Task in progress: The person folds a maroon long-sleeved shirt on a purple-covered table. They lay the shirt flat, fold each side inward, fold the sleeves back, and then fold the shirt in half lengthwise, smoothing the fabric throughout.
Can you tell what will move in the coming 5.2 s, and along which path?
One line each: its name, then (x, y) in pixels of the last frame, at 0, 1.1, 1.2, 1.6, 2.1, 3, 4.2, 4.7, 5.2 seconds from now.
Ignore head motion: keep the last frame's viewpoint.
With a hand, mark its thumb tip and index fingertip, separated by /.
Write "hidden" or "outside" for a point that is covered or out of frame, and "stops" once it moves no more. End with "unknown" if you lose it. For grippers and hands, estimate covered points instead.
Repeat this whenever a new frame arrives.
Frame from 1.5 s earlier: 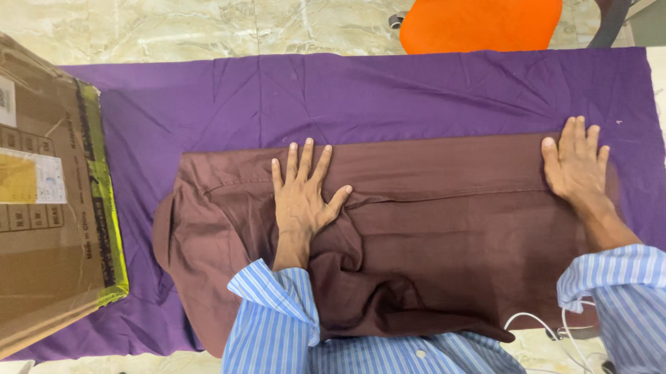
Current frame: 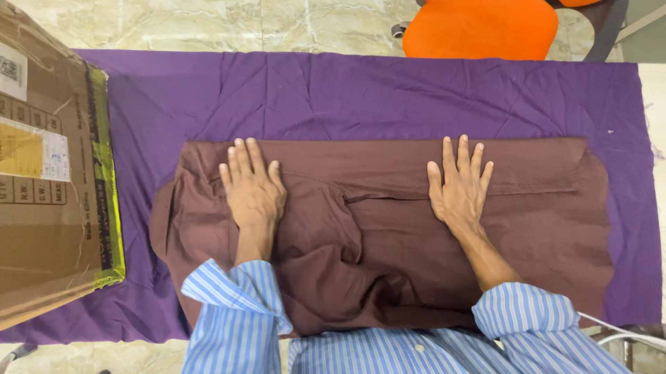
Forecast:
left hand: (278, 161)/(249, 138) (338, 167)/(326, 141) (332, 167)/(308, 139) (277, 165)/(223, 140) (278, 166)/(206, 131) (345, 196)/(315, 138) (341, 199)/(313, 140) (341, 198)/(313, 140) (339, 184)/(310, 135)
right hand: (430, 165)/(449, 138) (428, 162)/(446, 135) (429, 164)/(447, 136) (428, 163)/(445, 136) (431, 159)/(448, 132) (346, 176)/(343, 144) (522, 153)/(549, 131) (514, 152)/(573, 127) (512, 151)/(573, 120)

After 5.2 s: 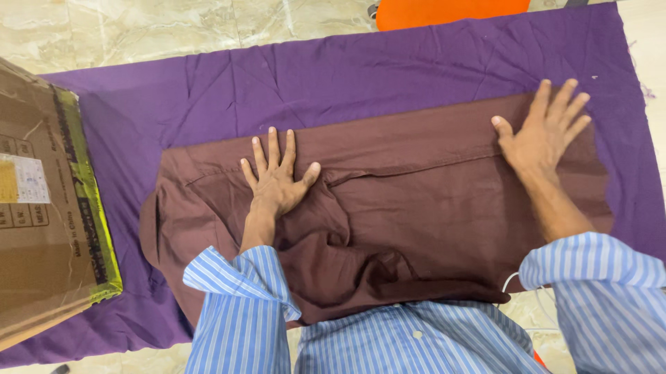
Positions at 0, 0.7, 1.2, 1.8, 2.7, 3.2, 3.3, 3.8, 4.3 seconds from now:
maroon long-sleeved shirt: (375, 208) (375, 208) (375, 208) (351, 206) (332, 225) (332, 234) (330, 247) (360, 234) (365, 234)
left hand: (320, 171)/(284, 123) (336, 190)/(319, 153) (320, 218)/(324, 161) (292, 215)/(298, 178) (217, 224)/(240, 207) (238, 225)/(215, 207) (242, 243)/(223, 203) (287, 238)/(310, 213) (276, 215)/(272, 193)
right hand: (491, 119)/(550, 79) (421, 138)/(439, 106) (411, 127)/(424, 96) (372, 159)/(370, 127) (339, 231)/(336, 221) (369, 269)/(363, 250) (376, 267)/(361, 243) (434, 245)/(411, 217) (516, 152)/(488, 138)

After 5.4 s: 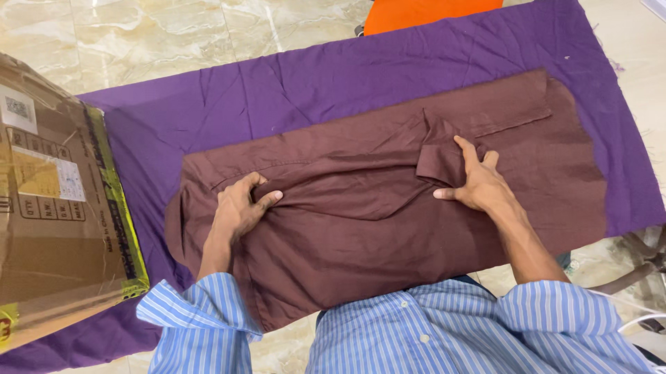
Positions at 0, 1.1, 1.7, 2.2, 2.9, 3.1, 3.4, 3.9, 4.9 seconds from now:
maroon long-sleeved shirt: (380, 197) (365, 210) (365, 210) (360, 208) (360, 215) stops
left hand: (277, 194)/(262, 187) (260, 153)/(247, 139) (294, 189)/(265, 163) (214, 164)/(195, 146) (213, 159)/(204, 161) (217, 162)/(204, 163) (214, 162)/(201, 163) (216, 164)/(201, 165) (218, 167)/(202, 164)
right hand: (436, 198)/(459, 136) (515, 127)/(516, 136) (528, 134)/(533, 139) (529, 128)/(532, 138) (536, 128)/(545, 136) (533, 133)/(541, 141) (543, 126)/(548, 135) (511, 123)/(522, 106) (458, 123)/(468, 101)

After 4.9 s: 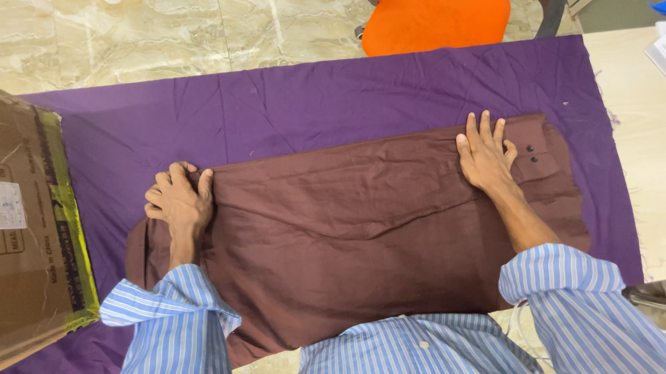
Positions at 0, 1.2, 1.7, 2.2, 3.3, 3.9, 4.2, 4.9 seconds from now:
left hand: (210, 174)/(193, 171) (211, 181)/(192, 176) (287, 178)/(274, 164) (348, 193)/(333, 160) (252, 185)/(200, 175) (224, 188)/(159, 179) (253, 185)/(213, 159) (328, 210)/(288, 178)
right hand: (461, 139)/(473, 117) (488, 125)/(489, 126) (443, 144)/(456, 130) (423, 162)/(431, 133) (464, 153)/(491, 125) (466, 151)/(492, 123) (465, 152)/(492, 125) (488, 154)/(522, 129)

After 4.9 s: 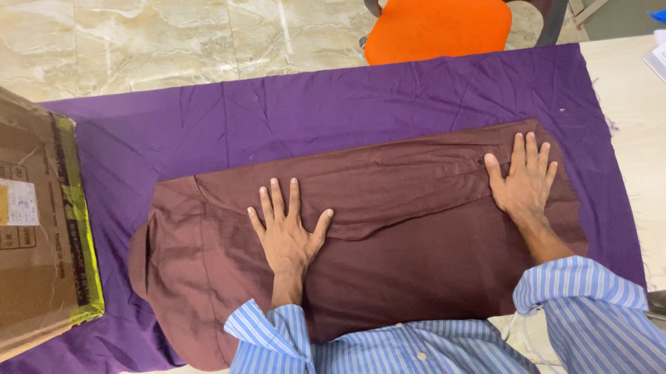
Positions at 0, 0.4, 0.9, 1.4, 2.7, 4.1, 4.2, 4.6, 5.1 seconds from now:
maroon long-sleeved shirt: (359, 237) (359, 237) (359, 237) (359, 237) (359, 237) (348, 231) (349, 232) (349, 245) (357, 252)
left hand: (330, 212)/(292, 180) (330, 205)/(294, 172) (336, 211)/(309, 184) (356, 231)/(314, 194) (300, 320)/(272, 289) (230, 347)/(219, 342) (230, 350)/(228, 343) outside/(247, 358) (220, 348)/(230, 343)
right hand: (489, 160)/(523, 136) (491, 158)/(526, 136) (492, 159)/(528, 137) (446, 181)/(470, 148) (444, 278)/(462, 247) (534, 285)/(534, 279) (541, 290)/(541, 285) (580, 290)/(603, 284) (615, 254)/(624, 251)

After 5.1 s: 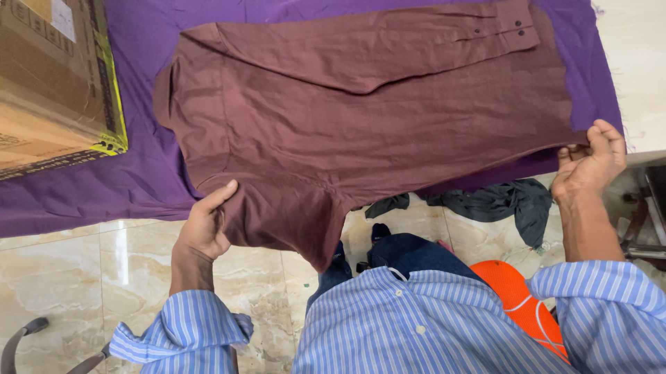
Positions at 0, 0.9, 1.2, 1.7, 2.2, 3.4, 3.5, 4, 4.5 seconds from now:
maroon long-sleeved shirt: (359, 116) (352, 105) (346, 102) (355, 105) (350, 92) (353, 96) (350, 93) (351, 90) (345, 93)
left hand: (231, 187)/(240, 187) (205, 117)/(230, 121) (193, 95)/(221, 109) (245, 163)/(232, 181) (261, 153)/(251, 168) (339, 134)/(340, 131) (333, 99)/(336, 103) (281, 36)/(306, 37) (230, 152)/(227, 144)
right hand: (594, 129)/(601, 126) (560, 85)/(559, 85) (548, 83)/(555, 81) (514, 101)/(529, 85) (413, 128)/(407, 123) (393, 65)/(380, 65) (401, 69)/(369, 80) (431, 52)/(419, 38) (493, 114)/(495, 107)

